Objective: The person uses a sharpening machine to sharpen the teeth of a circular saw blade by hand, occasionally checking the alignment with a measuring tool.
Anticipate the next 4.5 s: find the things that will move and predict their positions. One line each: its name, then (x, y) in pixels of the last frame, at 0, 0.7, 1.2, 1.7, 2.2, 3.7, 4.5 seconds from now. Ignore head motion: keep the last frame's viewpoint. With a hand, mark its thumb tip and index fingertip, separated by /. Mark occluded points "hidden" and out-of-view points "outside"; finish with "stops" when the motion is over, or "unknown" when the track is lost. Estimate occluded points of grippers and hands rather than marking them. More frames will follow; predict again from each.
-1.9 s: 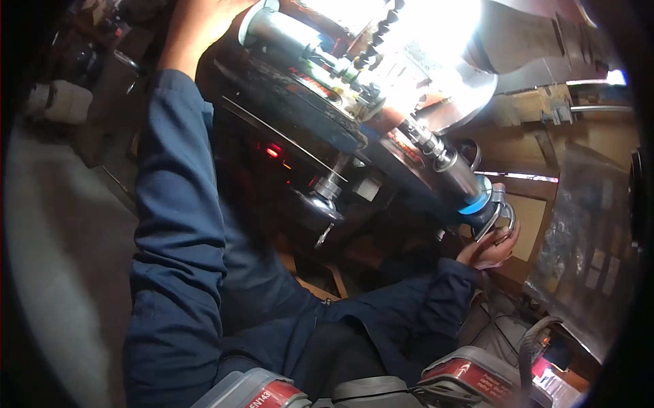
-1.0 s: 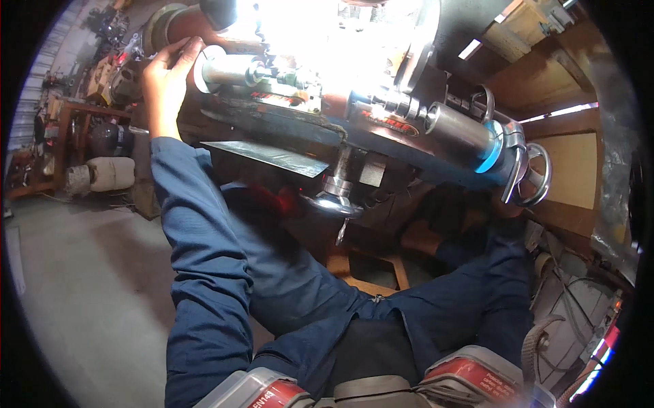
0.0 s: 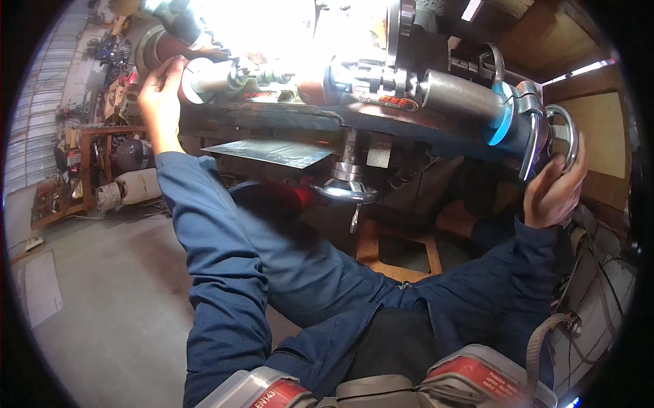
chrome spoked handwheel: (557, 141) (562, 143) (555, 146) (559, 142) (563, 143) (561, 142) (576, 149)
pivoting cradle with camshaft: (317, 83) (343, 83) (337, 87) (326, 87) (341, 83) (346, 80) (380, 59)
right hand: (562, 152)/(581, 134) (550, 84)/(547, 99) (564, 110)/(562, 100) (567, 143)/(580, 133) (532, 150)/(568, 159) (573, 122)/(580, 108) (555, 100)/(557, 114)

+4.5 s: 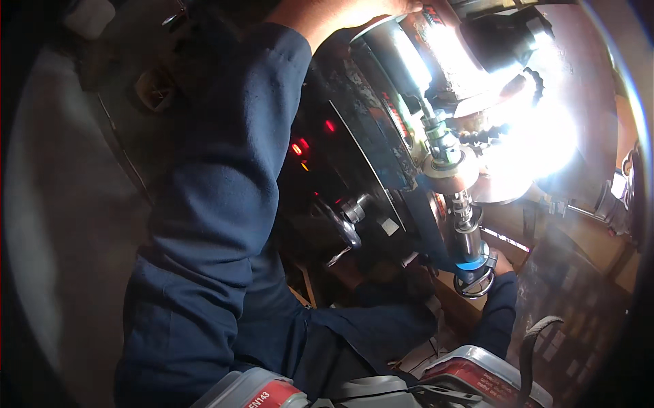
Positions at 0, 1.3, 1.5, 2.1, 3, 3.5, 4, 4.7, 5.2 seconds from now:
right hand: (481, 251)/(476, 257) (494, 261)/(489, 256) (493, 254)/(484, 254) (484, 255)/(478, 259) (487, 280)/(492, 275) (492, 264)/(487, 260) (481, 259)/(477, 265) stops

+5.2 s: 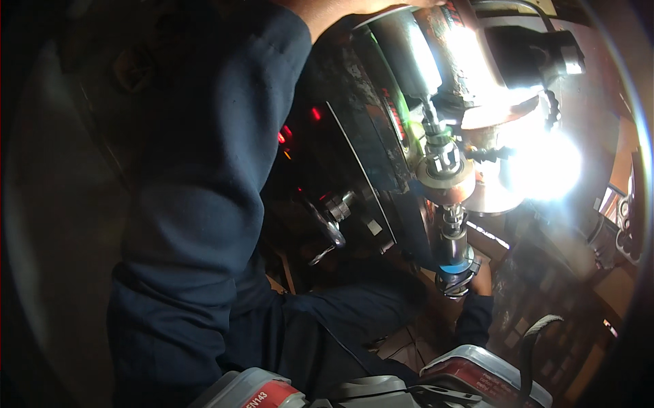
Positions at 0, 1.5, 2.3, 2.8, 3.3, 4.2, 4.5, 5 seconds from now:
chrome spoked handwheel: (455, 284) (453, 272) (462, 276) (462, 276) (452, 272) (445, 266) (460, 278) (460, 276)
pivoting cradle with camshaft: (446, 178) (394, 137) (406, 139) (408, 139) (399, 133) (392, 125) (404, 143) (405, 150)
right hand: (462, 256)/(458, 259) (427, 272)/(438, 269) (466, 272)/(468, 267) (471, 271)/(468, 268) (431, 276)/(438, 269) (419, 263)/(429, 255) (445, 282)/(456, 277) (470, 270)/(476, 259)

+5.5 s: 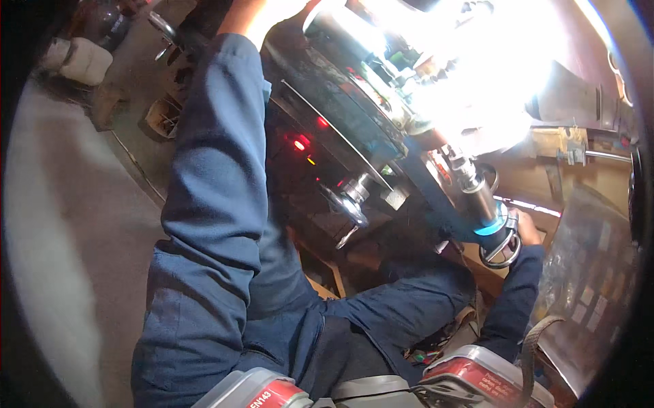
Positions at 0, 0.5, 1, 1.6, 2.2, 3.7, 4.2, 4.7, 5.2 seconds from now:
chrome spoked handwheel: (501, 249) (502, 245) (488, 277) stops
pivoting cradle with camshaft: (433, 135) (427, 126) (410, 156) (419, 176) (396, 165) stops
chrome feed handwheel with crank: (344, 204) (344, 204) (344, 204) (344, 204) (342, 212) (337, 206) (320, 194) (318, 198) (323, 204)
left hand: outside outside outside (258, 15)/(255, 3) (326, 227)/(331, 234) (314, 187)/(306, 161) (320, 202)/(322, 192) (327, 214)/(330, 215) (337, 231)/(342, 230)
right hand: (510, 208)/(499, 214) (514, 240)/(520, 233) (499, 306)/(505, 299) (477, 191)/(479, 180) (478, 187)/(478, 176) (475, 191)/(471, 187) (478, 172)/(478, 167) (475, 175)/(476, 169) (483, 203)/(480, 200)

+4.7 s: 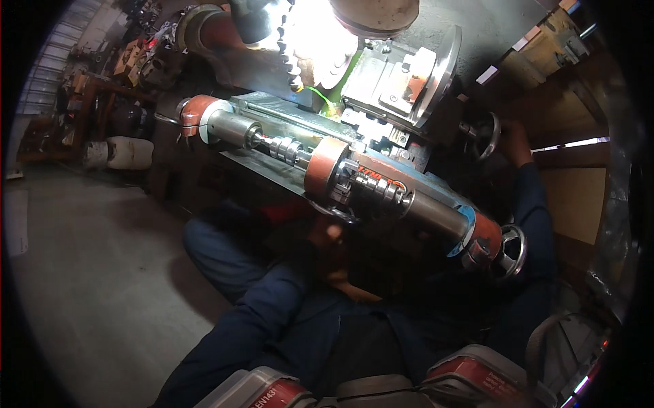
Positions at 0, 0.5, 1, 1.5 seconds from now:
left hand: (347, 224)/(351, 224) (358, 237)/(365, 235) (310, 221)/(306, 208) (209, 8)/(211, 7)
right hand: (495, 134)/(496, 126) (510, 162)/(509, 159) (507, 151)/(507, 149) (554, 195)/(558, 180)

